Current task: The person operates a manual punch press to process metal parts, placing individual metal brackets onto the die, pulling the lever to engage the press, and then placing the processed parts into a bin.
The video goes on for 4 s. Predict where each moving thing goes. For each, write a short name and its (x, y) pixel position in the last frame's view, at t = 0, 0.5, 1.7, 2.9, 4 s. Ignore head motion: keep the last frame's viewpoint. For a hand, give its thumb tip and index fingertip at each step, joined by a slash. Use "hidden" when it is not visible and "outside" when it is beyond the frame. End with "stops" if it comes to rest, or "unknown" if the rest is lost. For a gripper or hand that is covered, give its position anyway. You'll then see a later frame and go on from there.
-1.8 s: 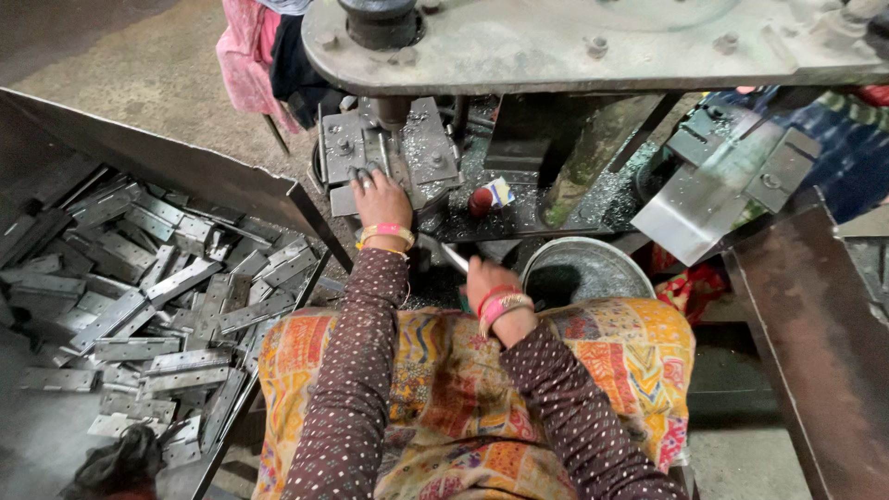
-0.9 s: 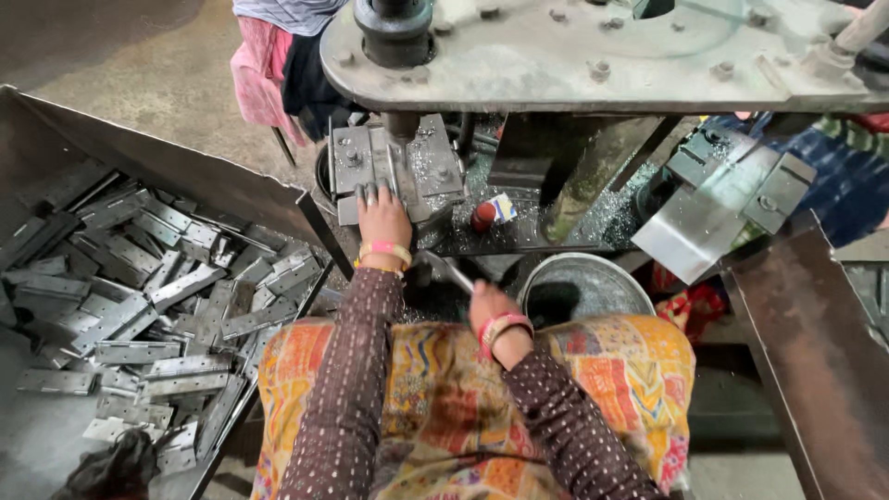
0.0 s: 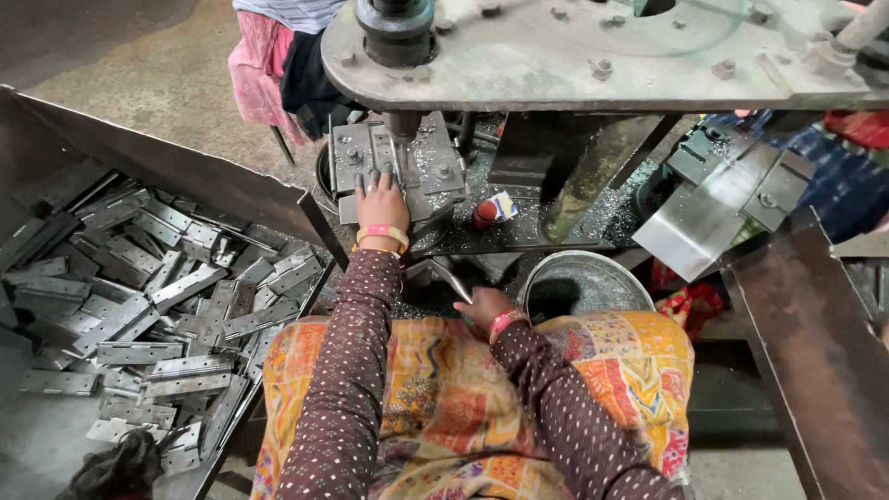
steel hinge with holes: (393, 162) (388, 155) (407, 199) (404, 197) (401, 189)
left hand: (396, 192)/(394, 187) (391, 179)/(388, 175) (407, 236)/(402, 222) (415, 224)/(399, 206) (403, 209)/(392, 192)
right hand: (455, 304)/(473, 302) (454, 289)/(468, 279) (460, 287)/(470, 273) (461, 292)/(477, 286) (457, 303)/(472, 293)

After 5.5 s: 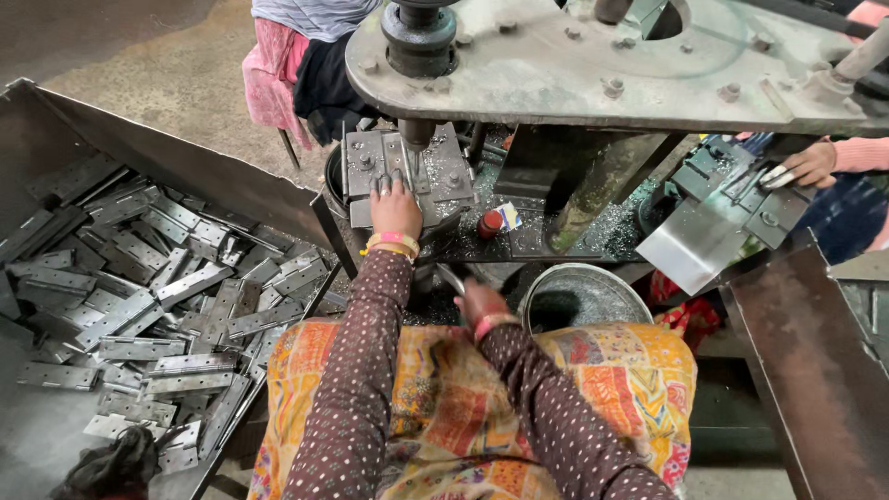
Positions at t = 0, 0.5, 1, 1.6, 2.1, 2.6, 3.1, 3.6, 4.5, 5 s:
steel hinge with holes: (403, 167) (402, 162) (403, 157) (403, 151) (403, 151) (403, 151) (403, 151) (403, 151) (402, 139) (395, 131)
steel hinge with holes: hidden hidden hidden hidden (223, 308) (230, 301) (372, 182) (400, 198) (409, 189) (404, 176)
left hand: (408, 197)/(402, 185) (408, 201)/(403, 192) (406, 193)/(401, 185) (373, 227)/(368, 219) (256, 325)/(264, 309) (255, 315)/(260, 312) (347, 211)/(358, 187) (402, 236)/(376, 197) (407, 220)/(404, 208) (409, 202)/(401, 192)
right hand: (458, 298)/(468, 291) (457, 287)/(470, 280) (460, 285)/(473, 274) (470, 303)/(490, 292) (471, 301)/(489, 292) (473, 300)/(490, 291) (467, 305)/(485, 296) (462, 303)/(478, 294) (459, 299)/(476, 293) (460, 287)/(476, 275)

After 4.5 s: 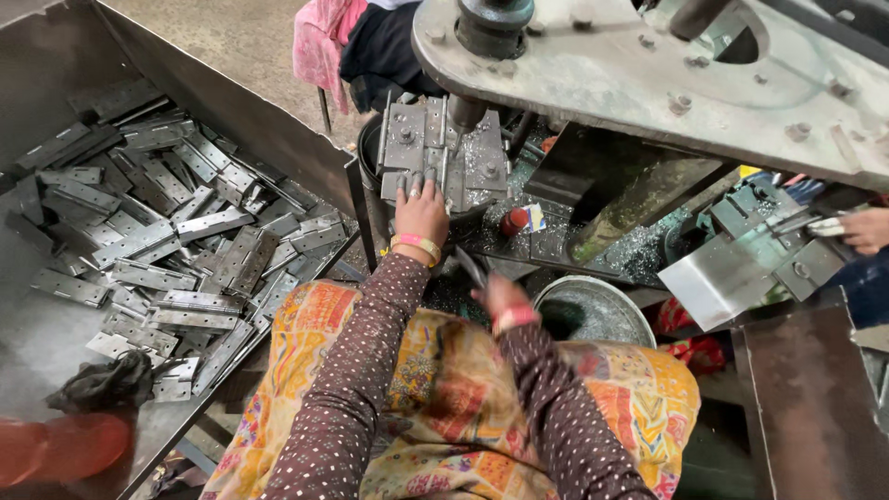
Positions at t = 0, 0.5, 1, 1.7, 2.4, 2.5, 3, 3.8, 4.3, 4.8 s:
steel hinge with holes: (443, 174) (440, 160) (440, 162) (443, 152) (439, 133) (438, 133) (444, 179) (440, 177) (443, 180) (447, 190)
left hand: (436, 204)/(435, 191) (440, 186)/(434, 175) (440, 194)/(434, 183) (443, 183)/(439, 176) (433, 163)/(431, 155) (433, 168)/(433, 165) (438, 223)/(437, 201) (428, 208)/(428, 189) (431, 215)/(430, 196) (437, 221)/(437, 200)
right hand: (472, 291)/(488, 288) (475, 279)/(492, 270) (475, 280)/(493, 269) (472, 290)/(487, 284) (473, 304)/(487, 300) (469, 300)/(484, 298) (498, 263)/(510, 257) (486, 269)/(496, 260) (485, 268)/(494, 261) (482, 270)/(489, 264)

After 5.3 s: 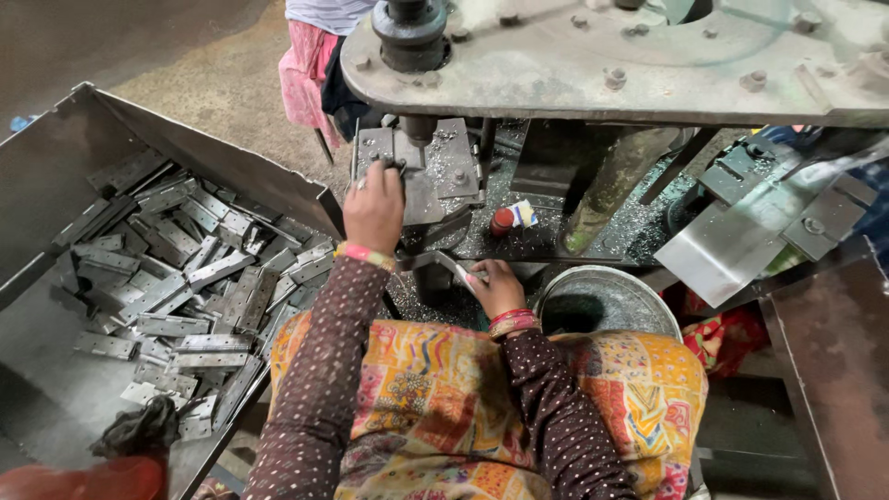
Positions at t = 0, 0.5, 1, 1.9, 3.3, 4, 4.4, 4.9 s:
steel hinge with holes: (393, 172) (403, 198) (419, 196) (411, 189) (410, 176) stops
left hand: (393, 178)/(389, 177) (377, 200)/(372, 176) (419, 221)/(407, 199) (414, 217)/(410, 203) (416, 207)/(412, 199) (420, 207)/(414, 208) (421, 201)/(415, 197) (419, 200)/(413, 201)
right hand: (469, 277)/(477, 269) (470, 276)/(477, 269) (461, 286)/(476, 273) (472, 309)/(489, 300) (465, 286)/(483, 275) (461, 284)/(481, 271) (465, 299)/(483, 288) (468, 306)/(484, 300)

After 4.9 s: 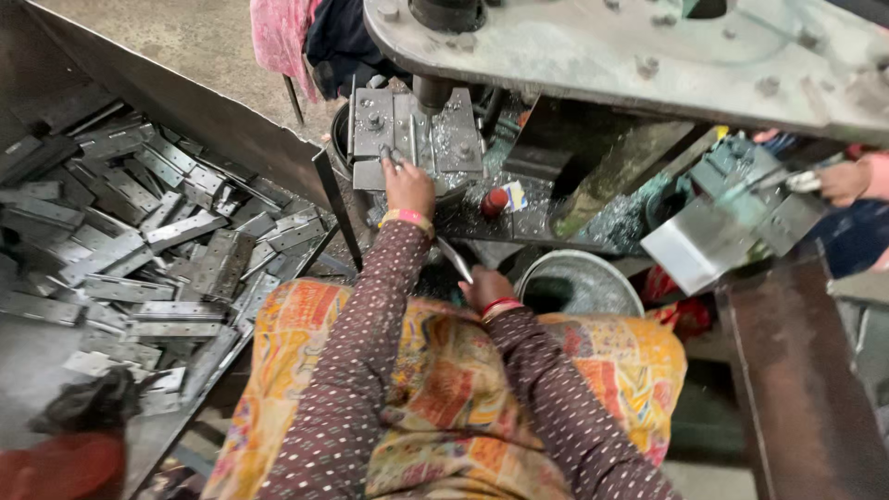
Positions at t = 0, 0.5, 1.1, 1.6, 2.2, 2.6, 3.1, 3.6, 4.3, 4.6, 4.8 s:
steel hinge with holes: (413, 144) (413, 145) (415, 138) (419, 127) (414, 119) stops
steel hinge with holes: (222, 264) (222, 264) (222, 264) (222, 264) (222, 264) (222, 264) (218, 253) (229, 249) (302, 159) (408, 170) (415, 176)
left hand: (420, 173)/(412, 173) (418, 180)/(411, 173) (421, 176)/(416, 172) (420, 158)/(412, 149) (417, 154)/(410, 147) (392, 183)/(388, 174) (225, 266)/(200, 247) (222, 266)/(202, 242) (311, 191)/(311, 180) (397, 193)/(389, 169) (433, 214)/(408, 181)
right hand: (460, 285)/(475, 280) (456, 280)/(472, 272) (462, 294)/(478, 288) (463, 282)/(481, 275) (465, 286)/(483, 282) (468, 283)/(494, 278) (470, 270)/(482, 269) (473, 270)/(486, 270) (467, 279)/(484, 268) stops

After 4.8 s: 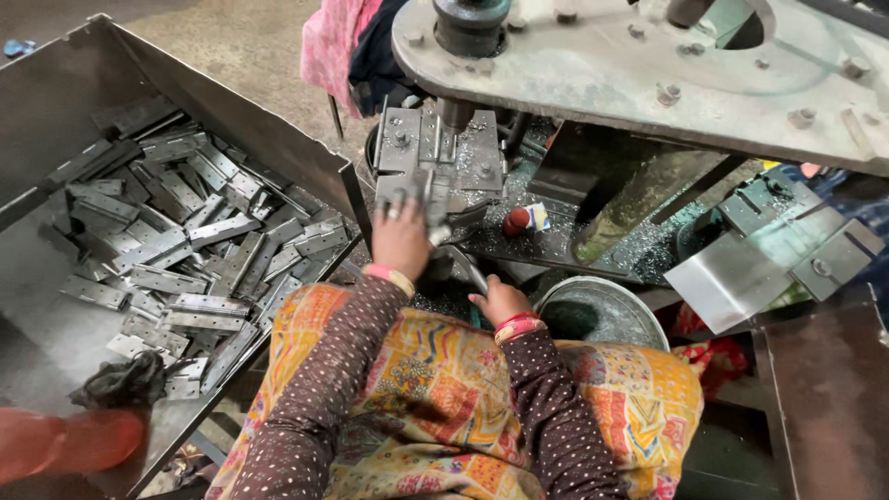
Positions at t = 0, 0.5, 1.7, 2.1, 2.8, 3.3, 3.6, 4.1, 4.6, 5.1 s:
steel hinge with holes: (428, 192) (439, 181) (435, 172) (436, 162) (439, 154) (438, 139) (433, 146) (453, 207) (423, 179) (443, 186)
left hand: (442, 229)/(421, 196) (435, 209)/(428, 186) (435, 200)/(426, 186) (436, 197)/(434, 192) (438, 187)/(435, 181) (435, 166)/(431, 160) (428, 183)/(428, 179) (434, 223)/(435, 211) (417, 193)/(414, 178) (445, 211)/(433, 190)
right hand: (470, 295)/(491, 289) (472, 289)/(490, 276) (470, 295)/(489, 286) (470, 302)/(486, 300) (473, 311)/(488, 308) (475, 305)/(490, 302) (475, 295)/(495, 291) stops

